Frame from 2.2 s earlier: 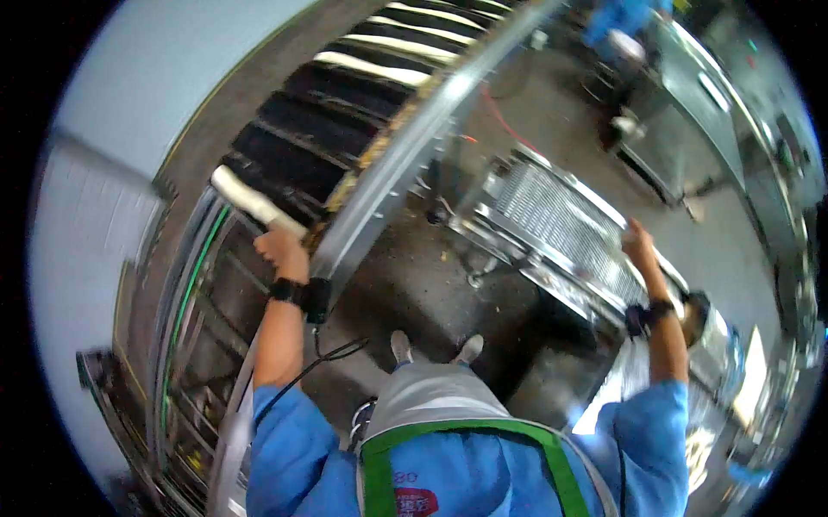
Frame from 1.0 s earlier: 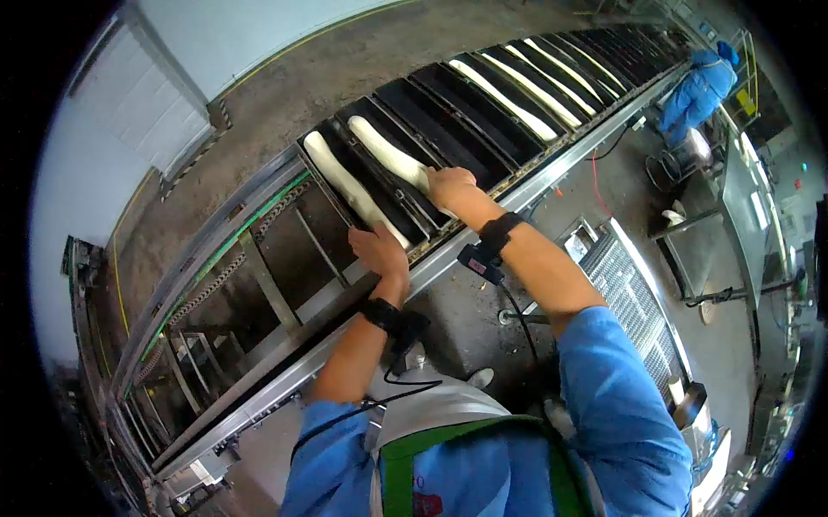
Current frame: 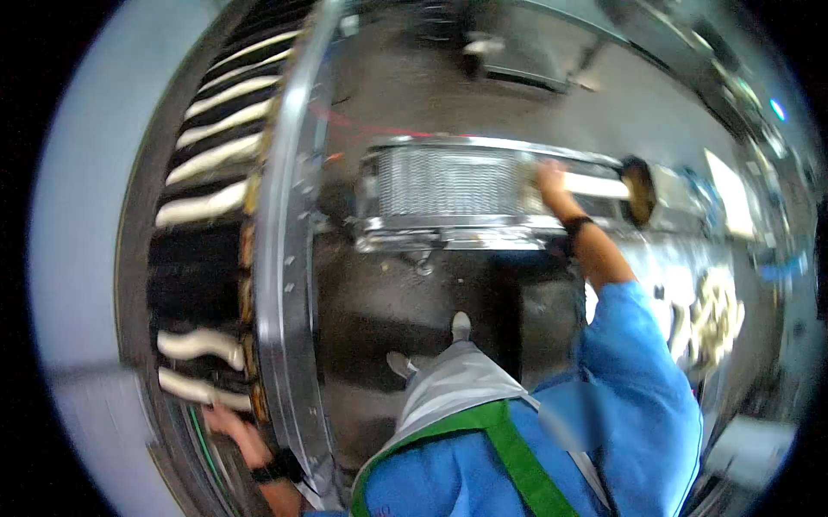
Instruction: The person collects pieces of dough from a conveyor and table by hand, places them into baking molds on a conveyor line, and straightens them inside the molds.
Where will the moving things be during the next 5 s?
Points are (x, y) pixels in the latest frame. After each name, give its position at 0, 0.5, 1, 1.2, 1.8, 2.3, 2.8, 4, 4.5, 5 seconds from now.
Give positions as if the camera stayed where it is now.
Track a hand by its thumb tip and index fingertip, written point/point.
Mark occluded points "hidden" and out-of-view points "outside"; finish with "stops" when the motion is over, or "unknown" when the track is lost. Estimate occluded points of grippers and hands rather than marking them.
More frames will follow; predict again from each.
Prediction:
dough log: (201, 345) (197, 374) (178, 374) (177, 367) (195, 421) (195, 421) (195, 421) (195, 421) hidden hidden
dough log: (589, 186) (481, 139) (172, 332) (187, 330) (187, 330) (187, 371) (179, 400) (167, 356) hidden hidden
dough log: hidden hidden hidden hidden (596, 112) (588, 91) (123, 117) (166, 310) hidden hidden
black baking mold set: (203, 317) (184, 346) (184, 346) (184, 346) (184, 346) (195, 387) (193, 416) (183, 374) hidden hidden
left hand: (215, 395)/(209, 397) (212, 380)/(202, 379) (234, 390)/(233, 381) (229, 380)/(232, 378) (228, 387)/(212, 378) (239, 410)/(238, 406) (241, 417)/(228, 416) (190, 313)/(191, 321) (308, 46)/(296, 53) (306, 53)/(294, 75)
right hand: (532, 180)/(528, 165) (528, 100)/(524, 73) (223, 298)/(189, 293) (298, 248)/(269, 244) (576, 141)/(571, 119) (572, 79)/(568, 63) (204, 79)/(170, 26) (406, 83)/(394, 84) (494, 73)/(485, 64) (549, 49)/(545, 38)

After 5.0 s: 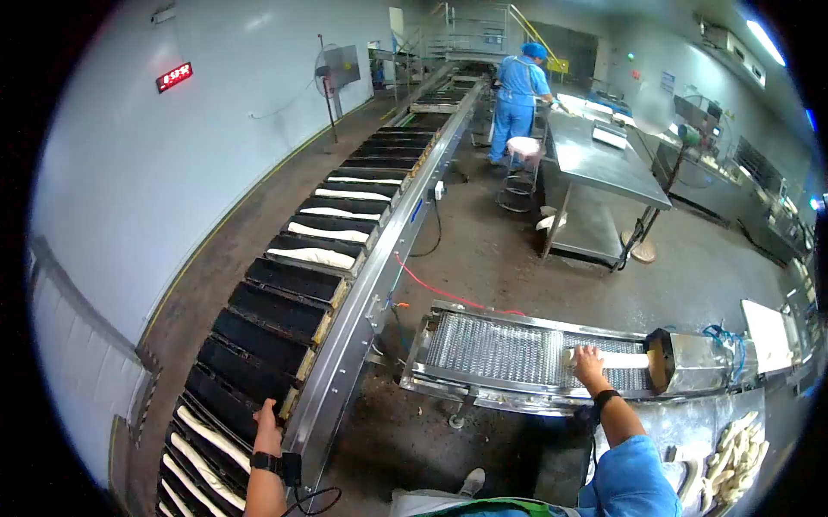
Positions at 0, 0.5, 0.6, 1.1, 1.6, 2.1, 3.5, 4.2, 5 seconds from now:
dough log: (613, 361) (563, 356) (545, 366) (240, 325) (245, 347) (261, 344) (283, 324) (282, 332) (282, 332)
dough log: hidden hidden hidden hidden hidden hidden (459, 281) (307, 315) (307, 315)
dough log: hidden hidden hidden hidden hidden hidden hidden (535, 331) (521, 289)
black baking mold set: (256, 349) (260, 353) (262, 345) (279, 322) (288, 311) (289, 306) (311, 288) (310, 289) (321, 286)
left hand: (273, 400)/(270, 403) (277, 402)/(276, 403) (280, 389)/(278, 401) (263, 366)/(257, 371) (277, 349)/(274, 360) (280, 345)/(280, 355) (312, 325)/(304, 324) (308, 330)/(303, 328) (310, 335)/(303, 333)
right hand: (577, 368)/(576, 349) (543, 350)/(543, 339) (539, 339)/(537, 328) (289, 289)/(290, 268) (288, 348)/(293, 341) (301, 345)/(304, 348) (495, 256)/(500, 241) (413, 316)/(410, 300) (555, 266)/(562, 249)

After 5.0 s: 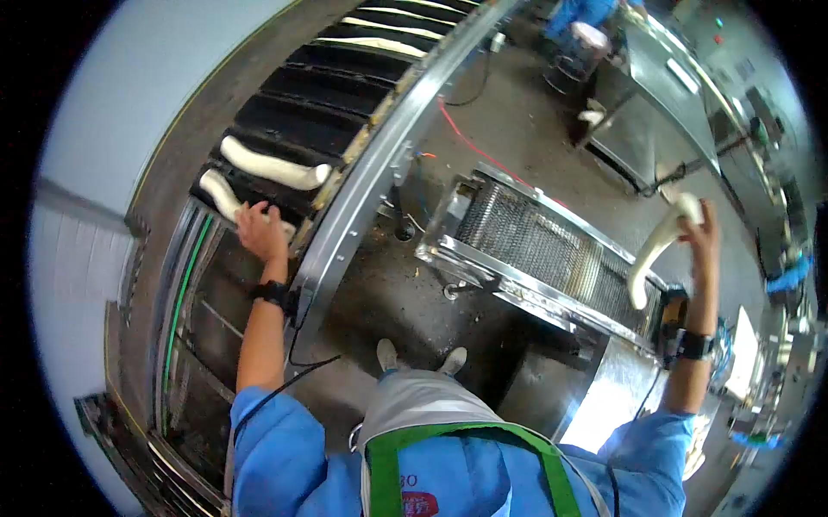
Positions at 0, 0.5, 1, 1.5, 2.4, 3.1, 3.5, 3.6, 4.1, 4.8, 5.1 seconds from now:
dough log: (657, 246) (293, 86) (289, 159) (289, 159) (215, 237) (189, 296) (164, 300) (167, 311) (159, 340) stops
dough log: hidden hidden (662, 313) (664, 312) (124, 281) (166, 335) stops
dough log: hidden hidden hidden hidden hidden hidden (668, 328) (670, 325) (690, 343) (173, 312) (184, 300)
black baking mold set: (298, 129) (267, 140) (285, 151) (283, 171) (192, 310) stops
left hand: (272, 209)/(263, 205) (264, 221)/(255, 217) (255, 236)/(249, 231) (253, 245)/(252, 226) (242, 260)/(252, 241) (206, 309)/(211, 305) (197, 322)/(197, 314) (199, 335)/(202, 328) (195, 325)/(185, 311) (191, 386)/(180, 368) (199, 375)/(190, 358)
right hand: (683, 219)/(693, 199) (387, 76)/(388, 68) (555, 263)/(558, 238) (639, 300)/(644, 291) (399, 95)/(430, 57) (542, 300)/(542, 281) (646, 322)/(653, 306) (654, 324)/(657, 317) (710, 323)/(719, 306) (198, 415)/(164, 378) (308, 399)/(291, 371)

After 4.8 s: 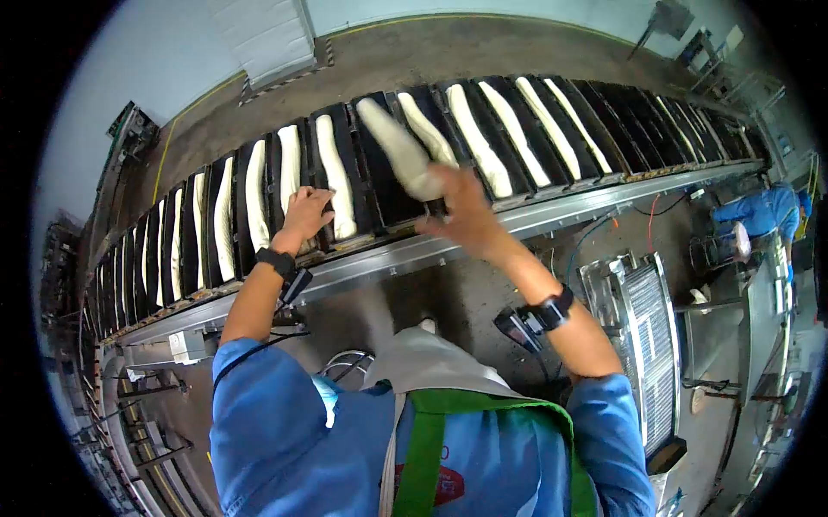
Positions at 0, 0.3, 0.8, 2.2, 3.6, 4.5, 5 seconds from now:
dough log: (399, 150) (382, 153) (382, 153) (382, 153) (382, 153) hidden hidden
dough log: hidden hidden hidden (698, 409) (571, 145) (589, 147) (613, 138)
dough log: hidden hidden hidden hidden hidden (698, 403) (745, 283)
black baking mold set: (625, 127) (625, 127) (625, 127) (625, 127) (625, 127) (642, 154) (651, 147)
left hand: (331, 214)/(333, 194) (376, 207)/(383, 189) (473, 189)/(467, 183) (587, 204)/(594, 187) (596, 138)/(585, 133) (615, 158)/(604, 150) (637, 165)/(633, 161)
right hand: (438, 215)/(449, 171) (477, 277)/(477, 252) (590, 383)/(595, 374) (694, 402)/(700, 398) (676, 238)/(673, 233) (685, 392)/(692, 385) (760, 298)/(763, 297)

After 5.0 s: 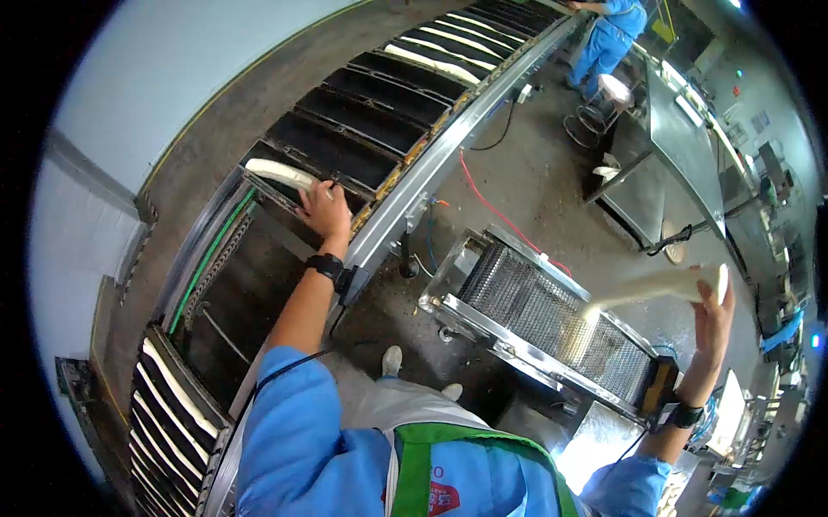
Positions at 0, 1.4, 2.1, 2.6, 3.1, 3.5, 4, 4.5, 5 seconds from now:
dough log: (653, 286) (326, 130) (326, 130) (326, 130) (316, 127) (331, 132) stops
dough log: hidden (639, 377) (600, 166) (357, 104) (357, 104) (337, 93) (351, 97) (422, 108) (422, 108)
dough log: hidden hidden hidden hidden hidden hidden hidden (655, 358) (673, 341)
black baking mold set: (349, 129) (375, 119) (361, 111) (344, 101) (337, 103) (348, 101) (352, 104) (368, 113) (368, 116)
left hand: (336, 188)/(330, 185) (335, 169)/(336, 167) (344, 171)/(342, 171) (341, 172)/(341, 170) (342, 175)/(341, 171) (346, 175)/(345, 170) (343, 174)/(343, 170) (329, 166)/(329, 164) (337, 183)/(338, 178)
right hand: (700, 285)/(706, 263) (626, 382)/(632, 372) (704, 181)/(696, 167) (420, 104)/(421, 95) (361, 152)/(340, 134) (369, 122)/(366, 106) (394, 120)/(395, 117) (576, 275)/(574, 263) (667, 338)/(672, 327)

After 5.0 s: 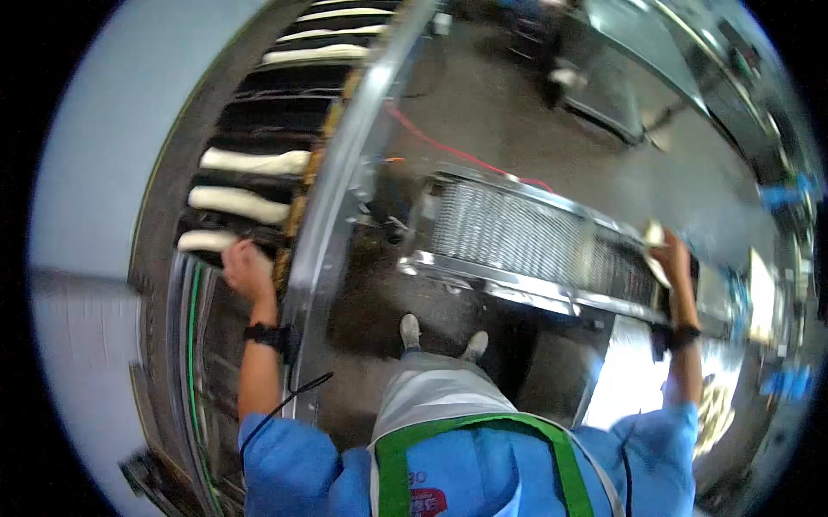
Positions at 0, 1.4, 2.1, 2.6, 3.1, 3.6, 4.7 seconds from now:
dough log: (656, 253) (253, 144) (253, 144) (240, 135) (260, 96) hidden hidden
dough log: hidden (682, 239) (686, 117) (285, 63) (293, 81) hidden hidden
dough log: hidden hidden hidden hidden hidden (706, 191) (653, 17)
black baking mold set: (259, 162) (228, 182) (246, 192) (238, 185) (238, 185) hidden hidden
left hand: (247, 243)/(246, 238) (309, 150)/(295, 147) (319, 164)/(303, 159) (293, 142)/(284, 138) (338, 74)/(332, 69) (531, 56)/(525, 52) (480, 35)/(470, 22)
right hand: (653, 247)/(658, 231) (656, 251)/(664, 231) (708, 120)/(704, 110) (353, 49)/(335, 20) (564, 105)/(554, 97) (676, 208)/(680, 197) (675, 21)/(675, 16)

